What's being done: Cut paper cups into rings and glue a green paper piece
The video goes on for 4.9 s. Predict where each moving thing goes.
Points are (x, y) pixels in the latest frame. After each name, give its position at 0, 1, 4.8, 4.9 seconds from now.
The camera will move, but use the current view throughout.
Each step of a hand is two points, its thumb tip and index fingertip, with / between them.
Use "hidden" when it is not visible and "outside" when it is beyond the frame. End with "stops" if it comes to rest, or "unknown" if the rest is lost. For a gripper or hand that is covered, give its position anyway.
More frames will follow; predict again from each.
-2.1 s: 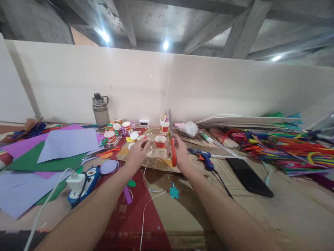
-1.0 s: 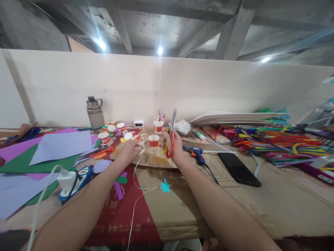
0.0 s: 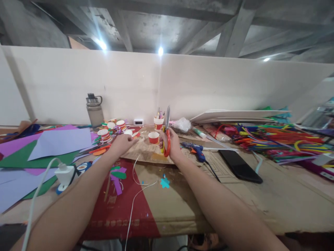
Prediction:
left hand: (138, 139)/(132, 146) (138, 139)/(148, 143) unknown

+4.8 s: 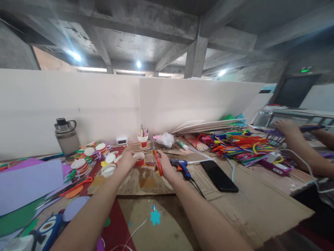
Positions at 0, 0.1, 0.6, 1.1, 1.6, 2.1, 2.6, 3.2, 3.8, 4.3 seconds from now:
red-handled scissors: (156, 156) (156, 157) (158, 152) (160, 151) (160, 149) (159, 150) (162, 147) (160, 152) (159, 151) hidden
red paper cup: hidden (139, 159) (145, 156) (147, 153) (145, 149) (149, 147) (144, 149) (148, 148) (145, 145) (130, 141)
right hand: (150, 155)/(151, 153) (150, 155)/(151, 152) (149, 154)/(154, 148) (151, 152)/(156, 146) (152, 150)/(158, 144) (152, 152)/(157, 144) (154, 148)/(159, 141) (151, 151)/(157, 148) (152, 148)/(156, 147) unknown

